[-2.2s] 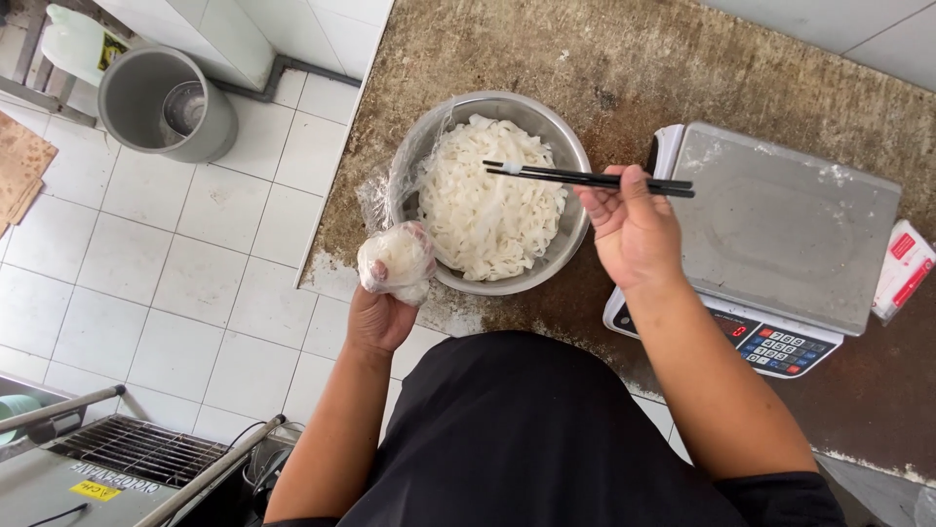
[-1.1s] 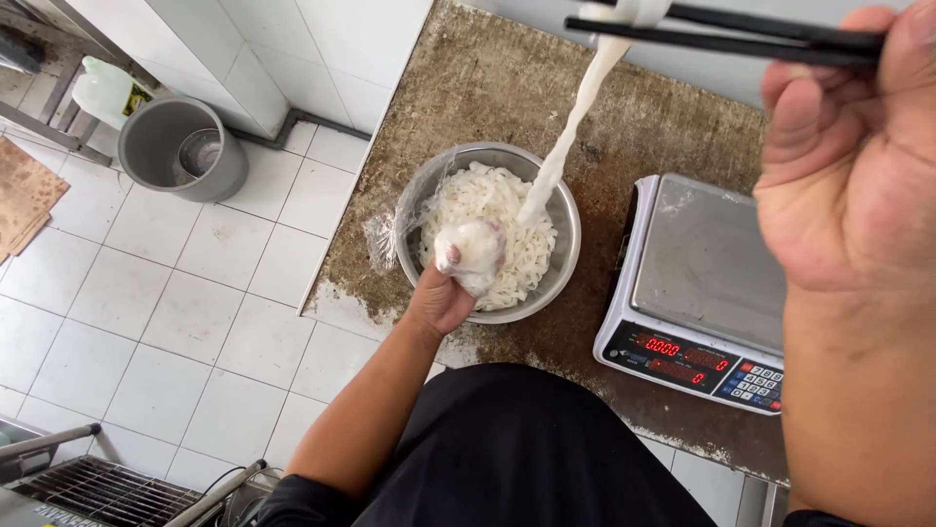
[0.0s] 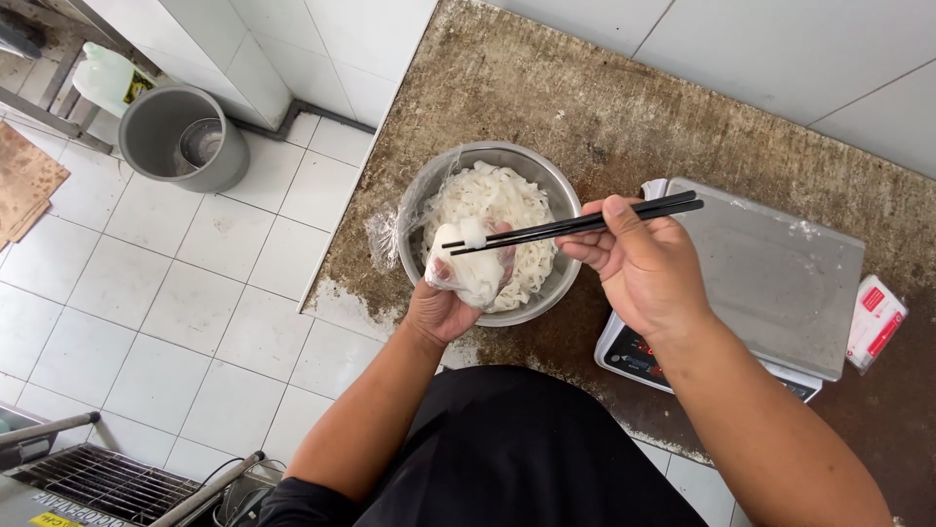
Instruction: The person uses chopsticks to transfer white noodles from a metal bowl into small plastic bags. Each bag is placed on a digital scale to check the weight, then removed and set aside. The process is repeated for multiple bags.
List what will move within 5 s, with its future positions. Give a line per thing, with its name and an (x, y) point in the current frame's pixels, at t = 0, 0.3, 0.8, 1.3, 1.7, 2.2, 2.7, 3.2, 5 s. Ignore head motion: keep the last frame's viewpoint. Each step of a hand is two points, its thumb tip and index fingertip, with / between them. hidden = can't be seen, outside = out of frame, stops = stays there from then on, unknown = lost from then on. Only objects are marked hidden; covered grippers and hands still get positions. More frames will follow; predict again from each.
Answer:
clear plastic bag of noodles: (468, 263) (468, 268) (486, 265) (455, 263) (427, 282) (523, 316) (609, 317) (776, 267) (789, 256)
pair of black chopsticks: (573, 225) (575, 232) (551, 227) (617, 216) (536, 306) (530, 308) stops
left hand: (441, 262)/(486, 219) (449, 262)/(488, 225) (506, 268)/(500, 237) (461, 258)/(469, 230) (440, 278)/(440, 235) (548, 320)/(552, 279) (629, 326)/(633, 305) (668, 467)/(668, 419) outside/(498, 493)
right hand: (610, 201)/(586, 210) (593, 208)/(575, 221) (529, 220)/(529, 231) (609, 201)/(599, 205) (517, 307)/(520, 284) (577, 375)/(595, 295) (768, 343)/(765, 335) (913, 299)/(915, 292) (762, 505)/(737, 486)

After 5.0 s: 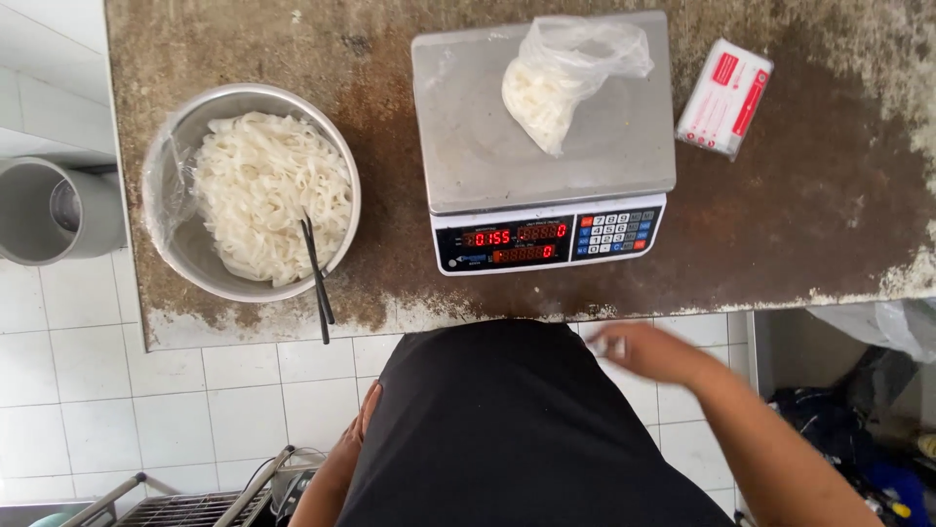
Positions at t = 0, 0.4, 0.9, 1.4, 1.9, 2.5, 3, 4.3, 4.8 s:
clear plastic bag of noodles: (563, 81) (564, 79) (395, 233) (329, 293) (299, 343) (268, 294) (270, 289) (278, 300) (278, 295)
left hand: outside/(340, 455) (390, 441)/(371, 381) (289, 390)/(230, 329) (237, 331)/(238, 306) (148, 398)/(158, 368) (141, 331)/(150, 310) (146, 320)/(149, 308) (138, 333)/(148, 321) (160, 320)/(161, 325)
right hand: (610, 355)/(589, 345) (514, 130)/(572, 137) (367, 306)/(361, 251) (275, 345)/(263, 326) (168, 409)/(167, 353) (150, 328)/(153, 327) (136, 314)/(135, 307) (160, 331)/(169, 299) (148, 319)/(153, 307)

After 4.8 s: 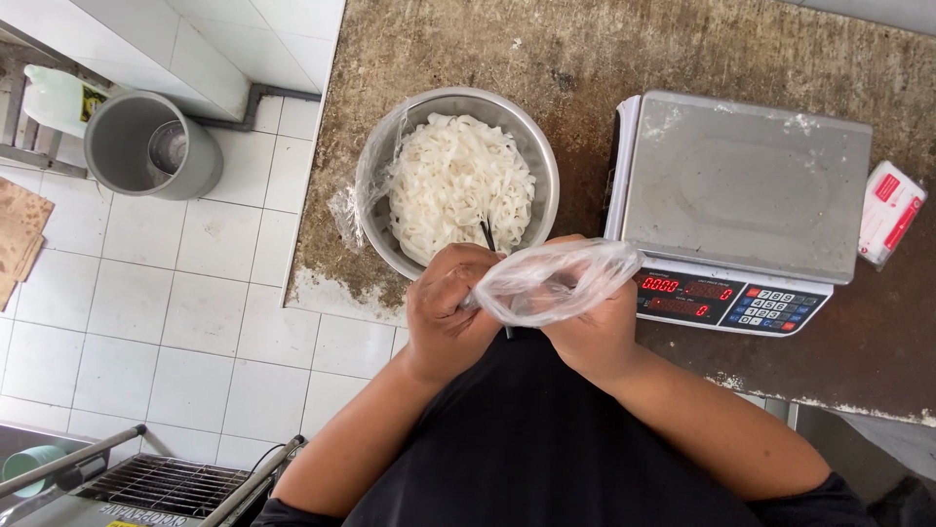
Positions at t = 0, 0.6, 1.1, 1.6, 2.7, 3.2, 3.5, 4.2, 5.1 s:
clear plastic bag of noodles: (553, 284) (522, 260) (508, 227) (492, 212) (495, 214) (500, 243) (490, 231) (455, 227) (479, 227)
pair of black chopsticks: (497, 274) (497, 274) (497, 274) (497, 274) (497, 274) (497, 274) (505, 318) (699, 199) (588, 245)
left hand: (513, 279)/(504, 285) (485, 268)/(489, 258) (512, 276)/(495, 229) (516, 290)/(478, 210) (488, 240)/(484, 219) (463, 239)/(465, 226) (462, 237)/(466, 222) (429, 236)/(432, 224) (455, 234)/(459, 219)
right hand: (512, 276)/(523, 267) (515, 291)/(517, 261) (518, 266)/(510, 239) (525, 267)/(535, 244) (515, 235)/(523, 242) (557, 271)/(527, 225) (506, 293)/(473, 272) (830, 183)/(775, 175) (624, 259)/(612, 233)

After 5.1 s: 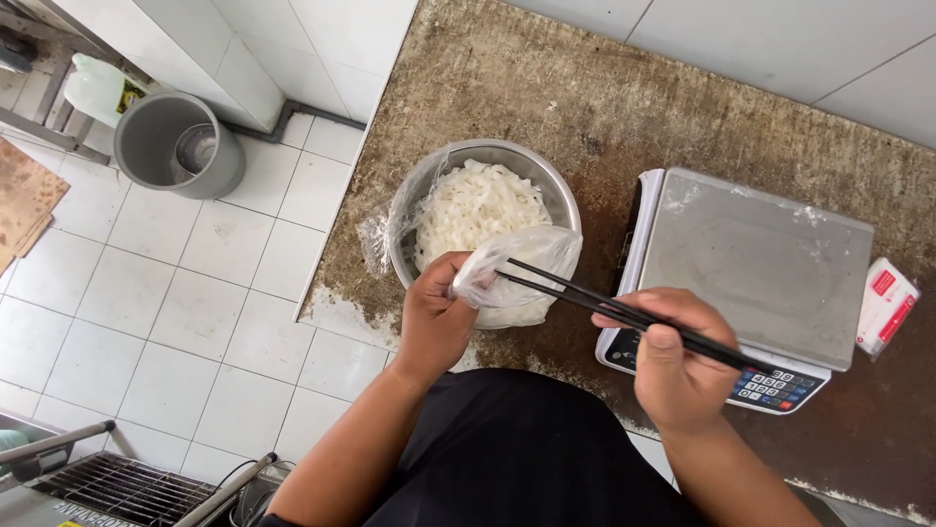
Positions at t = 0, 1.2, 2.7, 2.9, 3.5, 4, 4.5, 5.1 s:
clear plastic bag of noodles: (515, 277) (512, 289) (497, 304) (497, 304) (498, 304) (496, 301) (500, 311) (497, 303)
pair of black chopsticks: (632, 315) (616, 253) (639, 243) (654, 243) (644, 252) (687, 272) (637, 264) (594, 245)
left hand: (492, 280)/(497, 267) (487, 273)/(486, 256) (470, 290)/(481, 282) (468, 290)/(478, 282) (465, 300)/(476, 272) (457, 305)/(475, 259) (459, 315)/(492, 284) (473, 302)/(494, 282)
right hand: (656, 329)/(646, 303) (682, 247)/(649, 246) (723, 225)/(690, 230) (747, 227)/(713, 229) (737, 230)/(697, 233) (782, 252)/(739, 253) (717, 244)/(681, 246) (668, 225)/(638, 231)

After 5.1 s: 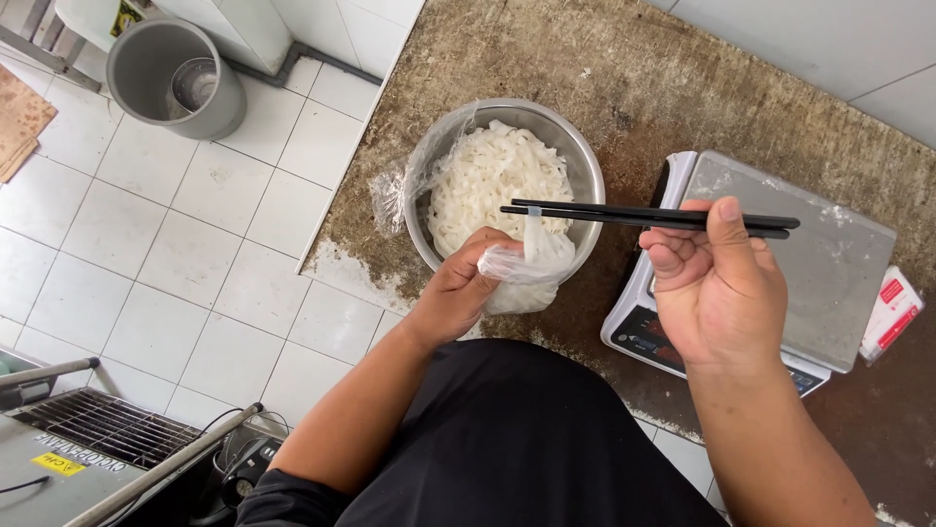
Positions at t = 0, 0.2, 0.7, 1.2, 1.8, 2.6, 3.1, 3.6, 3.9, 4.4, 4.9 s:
clear plastic bag of noodles: (526, 271) (532, 275) (537, 282) (536, 279) (537, 288) (519, 288) (495, 277) (524, 286) (515, 278) (518, 267) (518, 262)
pair of black chopsticks: (651, 217) (653, 214) (681, 184) (675, 188) (661, 188) (653, 215) (661, 254) (595, 256) (598, 236) (608, 237) (608, 243)
left hand: (502, 268)/(525, 249) (507, 275)/(528, 264) (510, 284)/(529, 275) (503, 276)/(521, 270) (520, 285)/(513, 268) (508, 271)/(502, 272) (487, 257)/(489, 252) (510, 270)/(501, 275) (502, 268)/(493, 266) (509, 261)/(509, 251) (507, 261)/(505, 245)
right hand: (725, 204)/(688, 208) (733, 201)/(695, 206) (768, 178)/(729, 183) (773, 178)/(725, 183) (742, 181)/(702, 185) (670, 203)/(654, 205) (677, 253)/(663, 245) (623, 256)/(605, 247) (643, 234)/(620, 228) (656, 232)/(632, 226) (656, 237)/(634, 233)

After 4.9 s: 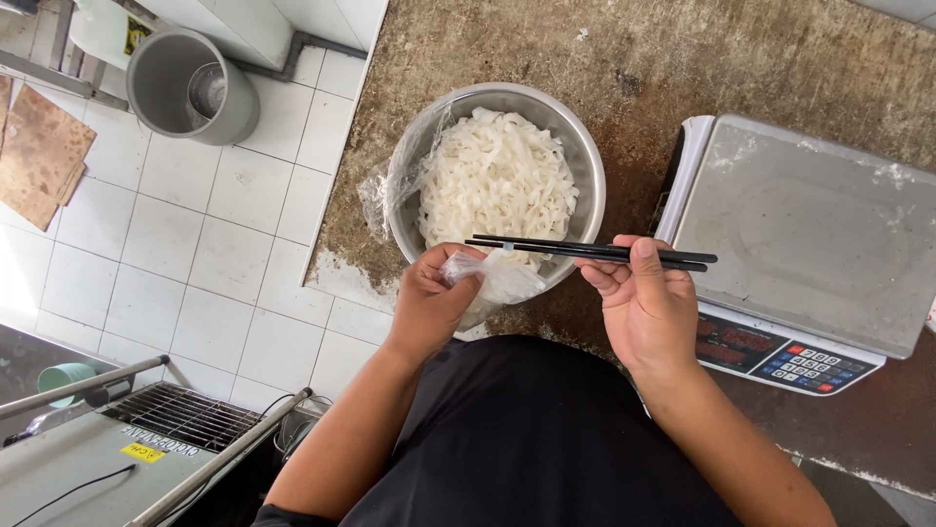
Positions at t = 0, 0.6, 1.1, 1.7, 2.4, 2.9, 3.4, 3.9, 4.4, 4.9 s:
clear plastic bag of noodles: (493, 280) (486, 284) (471, 294) (474, 291) (481, 300) (476, 292) (470, 292) (469, 296) (434, 345) (498, 381)
pair of black chopsticks: (591, 252) (614, 226) (599, 218) (584, 227) (590, 242) (593, 240) (604, 234) (634, 204) (565, 238) (534, 298)
left hand: (481, 280)/(479, 262) (467, 291)/(468, 242) (448, 281)/(457, 262) (480, 295)/(458, 254) (486, 304)/(475, 275) (471, 288)/(473, 281) (465, 288)/(469, 283) (469, 290)/(478, 281) (434, 336)/(438, 327) (490, 365)/(498, 361)
right hand: (644, 244)/(620, 239) (675, 227)/(646, 218) (646, 212)/(621, 209) (633, 222)/(608, 219) (641, 234)/(615, 230) (646, 233)/(619, 230) (659, 231)/(633, 226) (695, 210)/(666, 203) (570, 233)/(565, 231) (553, 342)/(570, 286)

